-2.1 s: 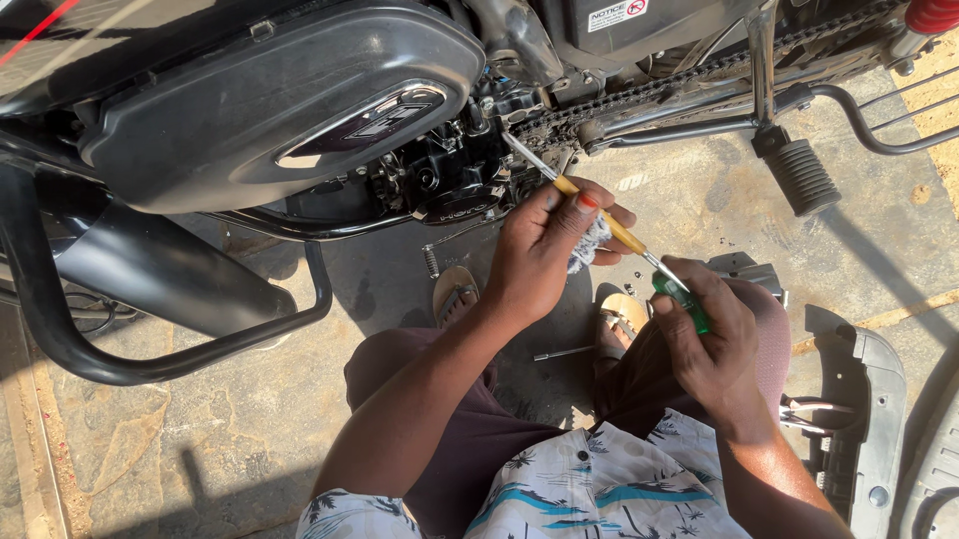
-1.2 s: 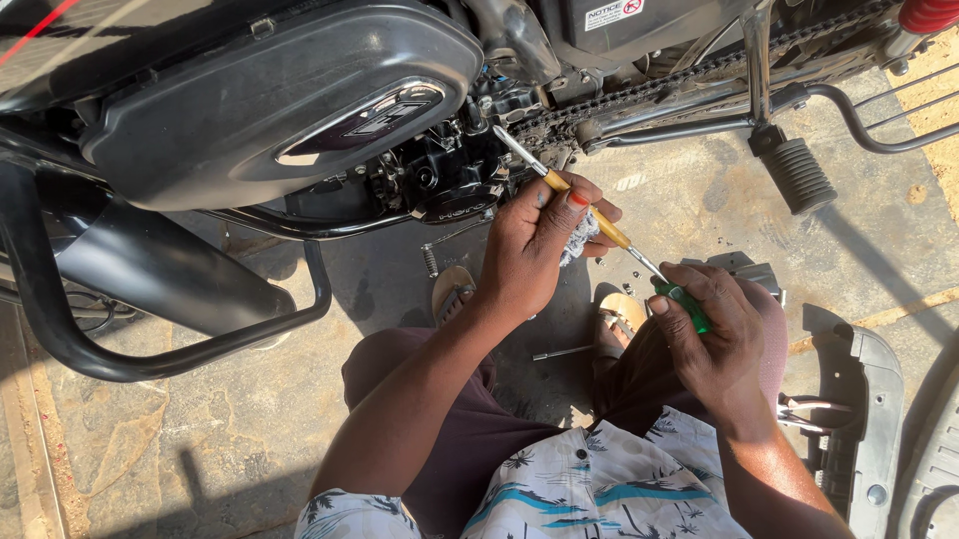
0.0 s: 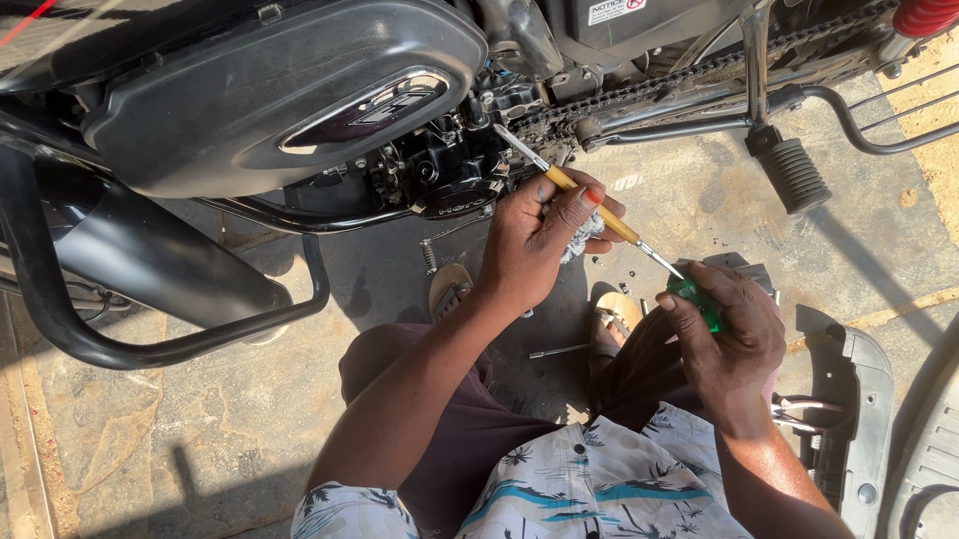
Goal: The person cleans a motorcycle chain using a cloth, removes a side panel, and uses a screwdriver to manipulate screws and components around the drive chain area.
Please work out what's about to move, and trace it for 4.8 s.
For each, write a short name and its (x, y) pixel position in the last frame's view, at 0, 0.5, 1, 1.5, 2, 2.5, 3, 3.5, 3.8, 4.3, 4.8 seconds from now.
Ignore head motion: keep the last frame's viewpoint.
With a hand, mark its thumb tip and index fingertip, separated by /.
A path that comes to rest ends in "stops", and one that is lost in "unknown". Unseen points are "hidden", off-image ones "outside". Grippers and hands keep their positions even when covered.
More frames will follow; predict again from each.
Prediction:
green-handled screwdriver with yellow shaft: (611, 223) (630, 259) (652, 254) (727, 321) (706, 311) (840, 269) outside outside outside outside outside
crumpled grey-white cloth: (584, 234) (608, 277) (626, 281) (724, 263) (618, 242) (750, 236) (834, 95) (865, 96) (853, 71) (862, 52) (867, 54)
left hand: (588, 196)/(605, 197) (626, 243)/(637, 248) (641, 237)/(653, 248) (746, 188)/(749, 182) (608, 178)/(614, 199) (800, 163)/(799, 164) (886, 5)/outside outside outside outside outside
right hand: (661, 298)/(685, 269) (671, 321)/(634, 294) (716, 326)/(669, 321) (726, 391)/(730, 363) (764, 378)/(769, 350) (864, 341)/(874, 313) outside outside outside outside outside

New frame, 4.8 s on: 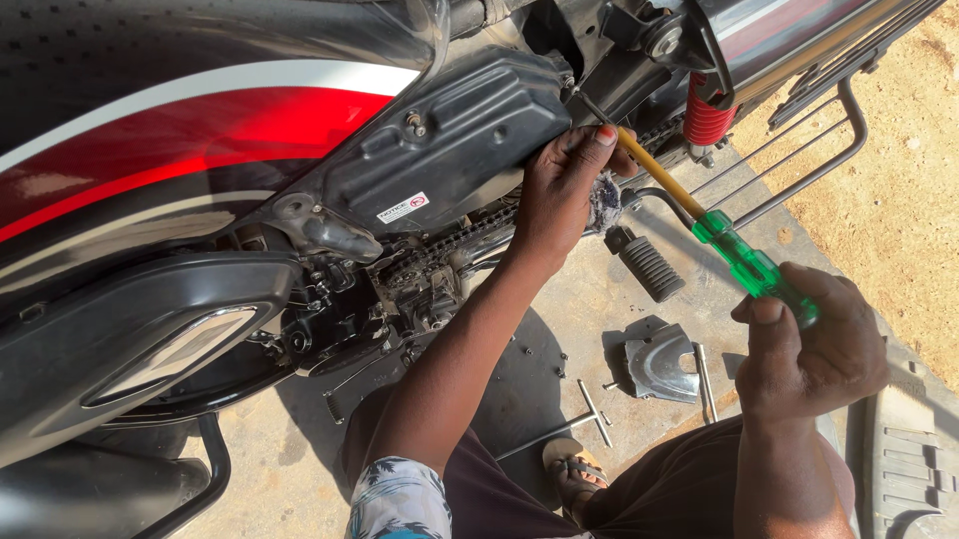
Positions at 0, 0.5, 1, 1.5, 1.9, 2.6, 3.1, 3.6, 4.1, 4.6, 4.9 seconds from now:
green-handled screwdriver with yellow shaft: (689, 205) (671, 202) (762, 292) (658, 347) (664, 354) (674, 364) (701, 278) (644, 223) (647, 227) (644, 210) (653, 201)
crumpled grey-white cloth: (602, 202) (592, 208) (596, 222) (682, 252) (669, 221) (634, 251) (608, 273) (563, 228) (574, 225) (604, 251) (612, 245)
left hand: (604, 131)/(631, 143) (599, 145)/(617, 143) (541, 160)/(617, 144) (630, 276)/(671, 184) (609, 254)/(664, 228) (631, 242)/(642, 209) (601, 219)/(634, 205) (594, 181)/(577, 118) (602, 179)/(590, 126) (638, 205)/(650, 190) (630, 205)/(652, 182)
right hand: (771, 292)/(784, 275) (728, 297)/(749, 285) (817, 293)/(838, 277) (666, 272)/(683, 248) (666, 242)/(673, 234) (637, 253)/(644, 235) (724, 344)/(781, 340) (674, 295)/(697, 301) (674, 298)/(699, 300) (695, 312)/(733, 294) (711, 299)/(725, 302)

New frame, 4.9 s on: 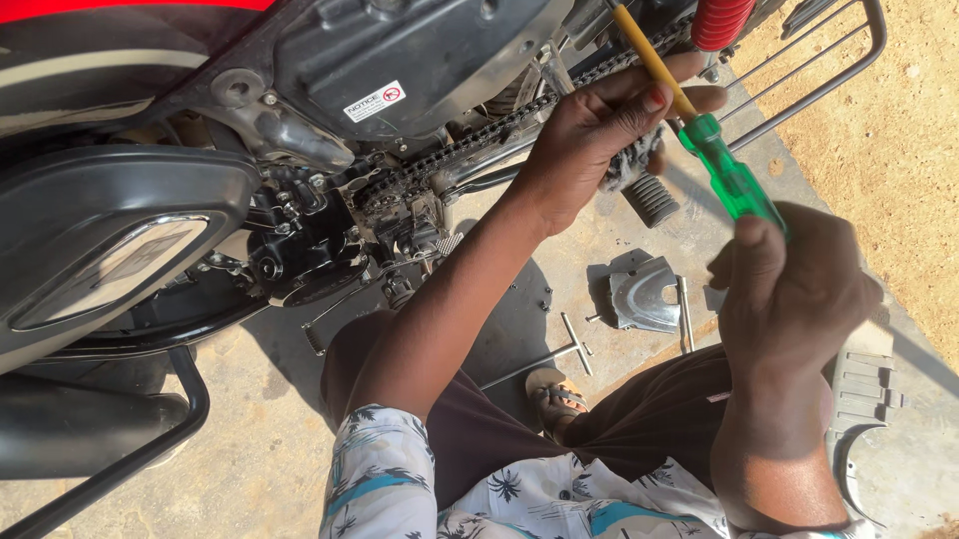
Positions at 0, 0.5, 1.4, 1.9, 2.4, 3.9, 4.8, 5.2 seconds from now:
green-handled screwdriver with yellow shaft: (682, 105) (668, 115) (665, 112) (658, 107) (669, 99) (651, 106) stops
left hand: (655, 108)/(680, 82) (650, 96)/(674, 74) (658, 102)/(680, 83) (653, 96)/(672, 88) (649, 98)/(678, 84) (648, 108)/(672, 81) (639, 109)/(660, 90) (638, 108)/(659, 95)
right hand: (739, 219)/(753, 224) (725, 243)/(745, 221) (712, 234)/(738, 211) (695, 248)/(732, 213) (733, 226)/(737, 223) (714, 223)/(707, 196) (732, 206)/(710, 179) (708, 203)/(691, 183)

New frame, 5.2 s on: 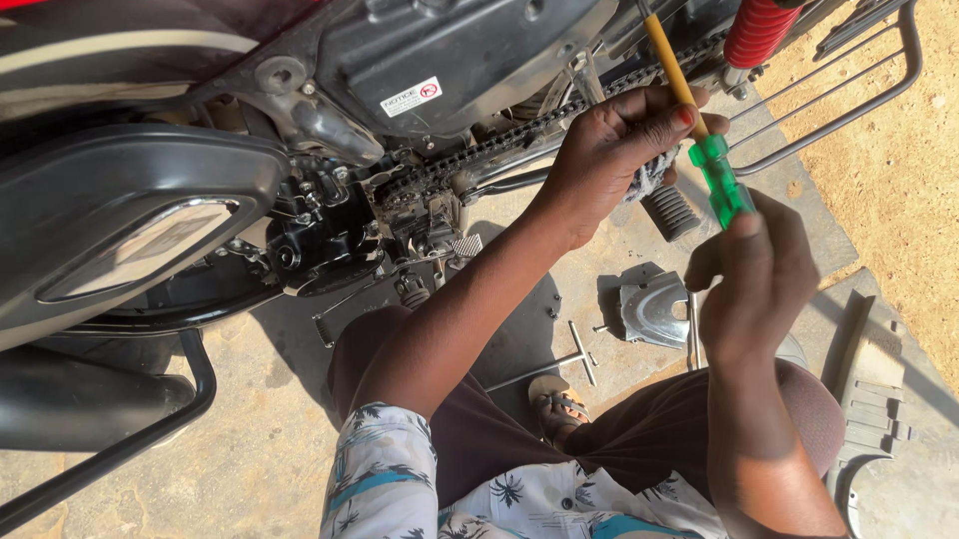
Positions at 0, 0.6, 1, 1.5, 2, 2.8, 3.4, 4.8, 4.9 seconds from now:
green-handled screwdriver with yellow shaft: (695, 120) (669, 118) (592, 195) (553, 206) (556, 204) (552, 216) (558, 216) (544, 219) (554, 209)
crumpled grey-white cloth: (650, 174) (643, 171) (525, 184) (507, 178) (503, 181) (526, 235) (523, 234) (518, 225) (516, 222)
left hand: (681, 117)/(702, 105) (662, 118)/(677, 90) (526, 132)/(538, 113) (500, 135)/(512, 106) (500, 142)/(515, 117) (547, 186)/(557, 183) (544, 189)/(555, 184) (534, 185)/(542, 186) (529, 186)/(542, 187)
right hand: (749, 218)/(729, 196) (734, 196)/(699, 204) (669, 268)/(668, 233) (599, 305)/(613, 278) (604, 299)/(613, 277) (591, 312)/(608, 289) (588, 316)/(611, 286) (574, 311)/(584, 286) (601, 297)/(582, 290)

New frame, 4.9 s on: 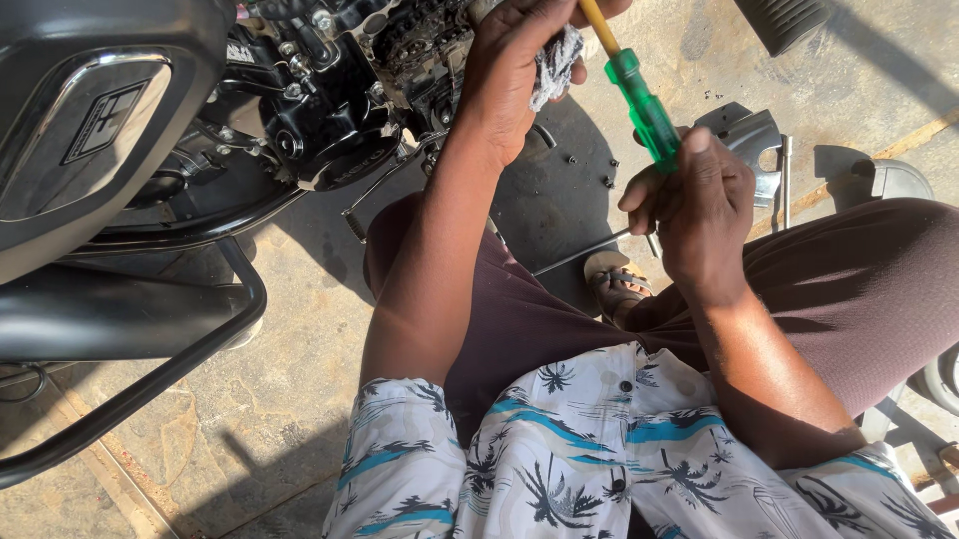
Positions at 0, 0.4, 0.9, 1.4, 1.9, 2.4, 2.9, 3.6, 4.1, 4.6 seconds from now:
green-handled screwdriver with yellow shaft: (605, 36) (607, 36) (596, 46) (594, 51) (557, 94) (519, 93) (517, 94) (512, 98) (510, 90) (516, 83)
crumpled grey-white cloth: (554, 67) (555, 56) (558, 54) (559, 51) (505, 60) (464, 63) (468, 71) (489, 122) (486, 104) (462, 101)
left hand: (568, 6)/(587, 9) outside/(573, 12) outside/(569, 6) outside/(568, 5) outside (443, 6)/outside (454, 13)/outside (488, 56)/(514, 42) (478, 34)/(507, 25) (427, 28)/(475, 18)
right hand: (673, 152)/(646, 149) (658, 147)/(631, 133) (640, 141)/(641, 102) (632, 146)/(638, 104) (589, 215)/(596, 146) (571, 228)/(585, 164) (568, 221)/(585, 159) (591, 204)/(568, 190) (561, 211)/(588, 177) (606, 187)/(592, 170)

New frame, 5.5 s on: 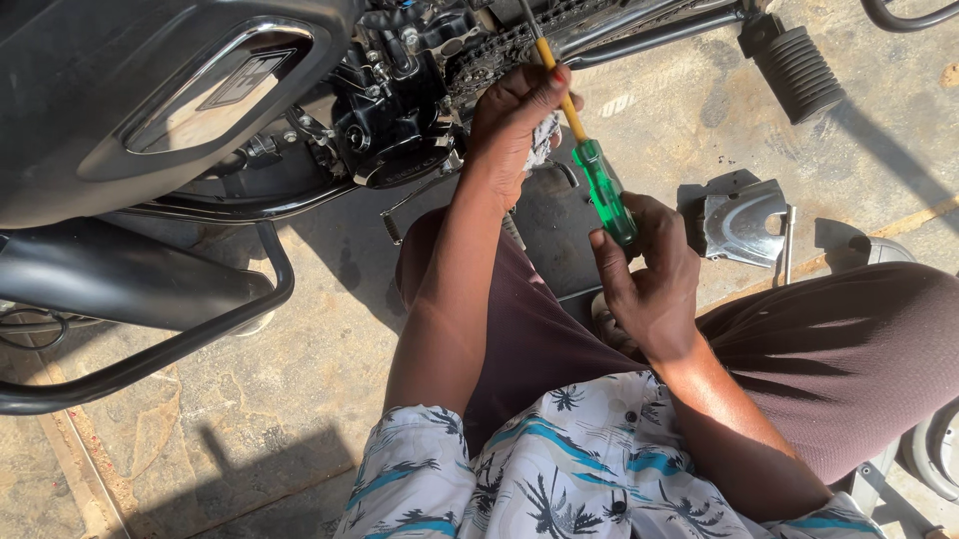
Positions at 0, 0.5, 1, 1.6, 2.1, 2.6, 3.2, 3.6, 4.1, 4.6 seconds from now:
left hand: (563, 77)/(575, 80) (559, 75)/(570, 72) (559, 78)/(577, 67) (551, 78)/(571, 73) (566, 78)/(572, 76) (555, 77)/(576, 59) (556, 78)/(574, 50) (552, 78)/(576, 53) (547, 72)/(568, 60) (547, 70)/(565, 53)
right hand: (609, 229)/(625, 200) (627, 214)/(608, 198) (592, 226)/(606, 201) (591, 229)/(601, 203) (587, 228)/(600, 200) (587, 227)/(602, 199) (585, 227)/(600, 198) (587, 221)/(615, 181) (621, 200)/(590, 190) (605, 190)/(608, 156)

